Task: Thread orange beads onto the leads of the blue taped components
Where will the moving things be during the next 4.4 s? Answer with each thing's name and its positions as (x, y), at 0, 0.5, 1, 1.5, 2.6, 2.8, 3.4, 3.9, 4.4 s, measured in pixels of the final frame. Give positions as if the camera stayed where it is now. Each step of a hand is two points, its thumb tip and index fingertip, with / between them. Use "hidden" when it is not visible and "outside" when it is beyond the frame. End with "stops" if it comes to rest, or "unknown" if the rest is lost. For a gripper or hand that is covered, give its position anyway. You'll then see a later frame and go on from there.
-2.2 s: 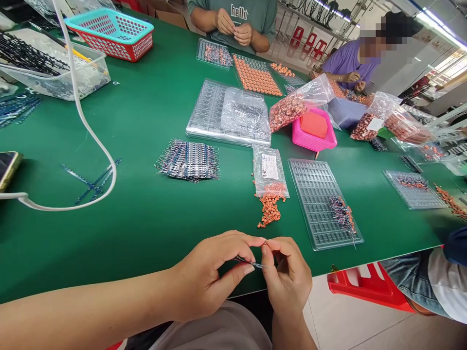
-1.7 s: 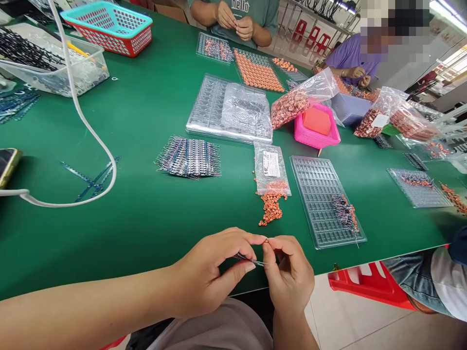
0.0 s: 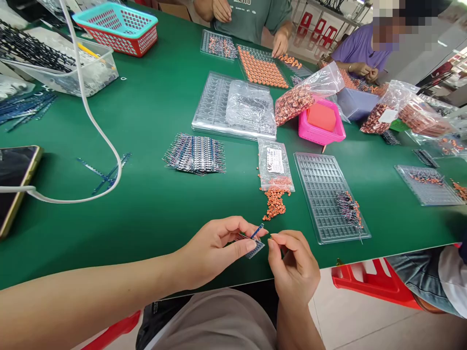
bunch of blue component strips: (253, 245) (252, 243) (252, 243) (252, 242) (254, 244) (254, 245) (254, 246) (254, 248) (249, 255)
right hand: (271, 241)/(270, 240) (267, 244)/(267, 244) (266, 242)/(265, 242) (268, 242)/(266, 242) (268, 245)/(267, 244) (267, 245)/(266, 245) (267, 245)/(266, 246) (267, 246)/(266, 248) (267, 245)/(266, 250)

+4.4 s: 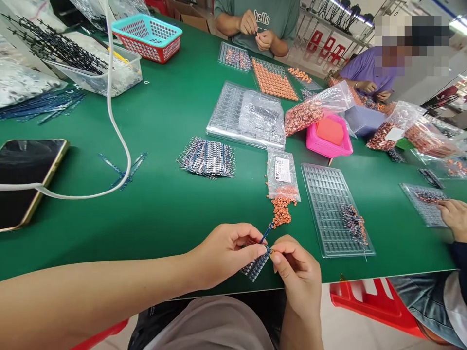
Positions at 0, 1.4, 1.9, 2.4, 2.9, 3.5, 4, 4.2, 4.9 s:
small orange bead: (271, 251) hidden (271, 251) (271, 252) (272, 252) (271, 256) (270, 259) stops

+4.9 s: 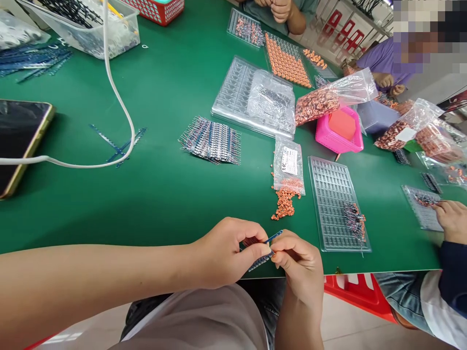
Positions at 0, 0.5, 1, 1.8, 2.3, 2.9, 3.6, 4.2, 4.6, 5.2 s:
bunch of blue component strips: (259, 257) (260, 257) (258, 256) (264, 246) (266, 256) (262, 239) (260, 234) stops
single blue component strip: hidden hidden hidden (272, 240) (274, 247) (359, 209) hidden hidden hidden hidden
small orange bead: (272, 253) (272, 255) (271, 252) (278, 243) hidden hidden hidden hidden hidden hidden
left hand: (268, 248)/(260, 261) (267, 248)/(258, 263) (269, 248)/(259, 262) (269, 245)/(273, 243) (266, 250)/(262, 262) (270, 235)/(262, 244) (268, 230)/(262, 234) stops
right hand: (271, 254)/(272, 251) (270, 253)/(273, 251) (271, 252)/(272, 250) (279, 243)/(277, 240) (279, 247)/(272, 247) (373, 209)/(367, 210) (281, 228)/(274, 221) (281, 229)/(274, 222) (275, 226)/(271, 218) (278, 226)/(275, 229)

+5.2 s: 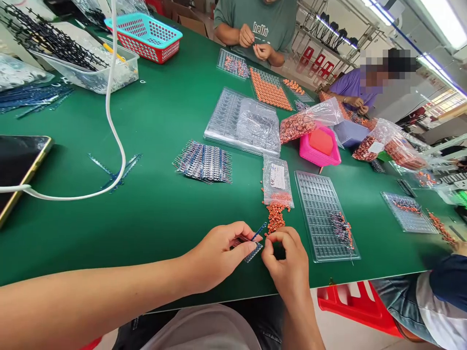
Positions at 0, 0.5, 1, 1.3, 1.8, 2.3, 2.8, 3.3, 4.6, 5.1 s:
bunch of blue component strips: (252, 249) (255, 259) (257, 259) (257, 258) (259, 260) (260, 262) (259, 259) (257, 259) (256, 255) (257, 255)
small orange bead: (266, 236) (267, 248) (267, 248) (267, 249) (267, 250) (268, 251) (268, 246) (270, 249) (268, 248) (269, 252)
left hand: (260, 245)/(256, 249) (267, 251)/(254, 251) (265, 249)/(252, 252) (265, 249)/(252, 251) (266, 253)/(255, 255) (264, 259)/(259, 261) (264, 257)/(261, 257) (267, 252)/(258, 252) (262, 254)/(261, 257) (263, 251)/(259, 254)
right hand: (269, 240)/(267, 244) (271, 254)/(270, 252) (270, 253)/(269, 253) (269, 253)/(268, 253) (269, 253)/(269, 256) (270, 253)/(271, 259) (270, 253)/(270, 248) (272, 255)/(271, 250) (270, 255)/(268, 250) (271, 256)/(269, 255)

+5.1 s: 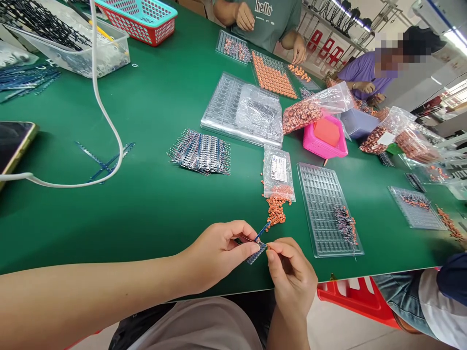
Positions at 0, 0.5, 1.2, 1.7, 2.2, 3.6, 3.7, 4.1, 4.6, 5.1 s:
bunch of blue component strips: (255, 250) (256, 251) (253, 260) (251, 262) (250, 263) (249, 272) (250, 272) (249, 271) (253, 253) (254, 261)
single blue component strip: hidden hidden hidden hidden hidden hidden hidden hidden (259, 248) (263, 257)
small orange bead: (268, 247) (267, 247) (268, 250) (267, 251) (265, 252) (261, 264) (261, 263) (261, 262) (266, 251) hidden
left hand: (261, 246)/(257, 249) (262, 249)/(259, 252) (265, 249)/(256, 254) (263, 251)/(254, 256) (261, 251)/(254, 259) (259, 259)/(251, 271) (259, 260)/(251, 273) (259, 258)/(251, 270) (261, 256)/(261, 257) (256, 256)/(251, 271)
right hand: (270, 251)/(267, 250) (269, 253)/(267, 250) (269, 253)/(266, 252) (268, 254)/(266, 254) (266, 256)/(265, 257) (261, 261)/(261, 262) (260, 261)/(260, 262) (261, 260)/(260, 260) (267, 253)/(265, 254) (270, 262)/(265, 262)

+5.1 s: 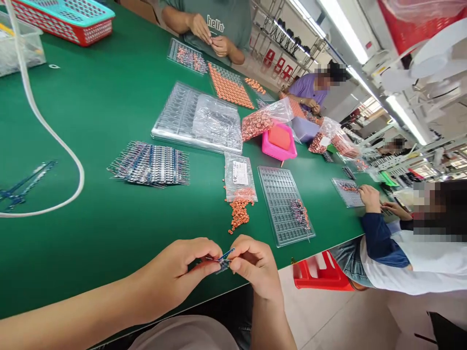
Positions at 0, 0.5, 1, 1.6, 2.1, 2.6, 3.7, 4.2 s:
bunch of blue component strips: (217, 264) (217, 256) (217, 250) (217, 251) (220, 262) (223, 262) (221, 264) (222, 256)
single blue component strip: (225, 259) (300, 207) hidden hidden hidden hidden hidden hidden
left hand: (218, 260)/(215, 275) (220, 250)/(217, 262) (220, 247)/(218, 255) (220, 248)/(218, 256) (222, 262)/(222, 265) (223, 263)/(220, 267) (223, 266)/(223, 270) (224, 254)/(224, 256)
right hand: (231, 260)/(228, 263) (306, 208)/(304, 209) (251, 236)/(248, 234) (236, 234)/(231, 236) (238, 250)/(235, 251) (240, 250)/(237, 248) (238, 253)/(235, 249) (235, 255)/(234, 255)

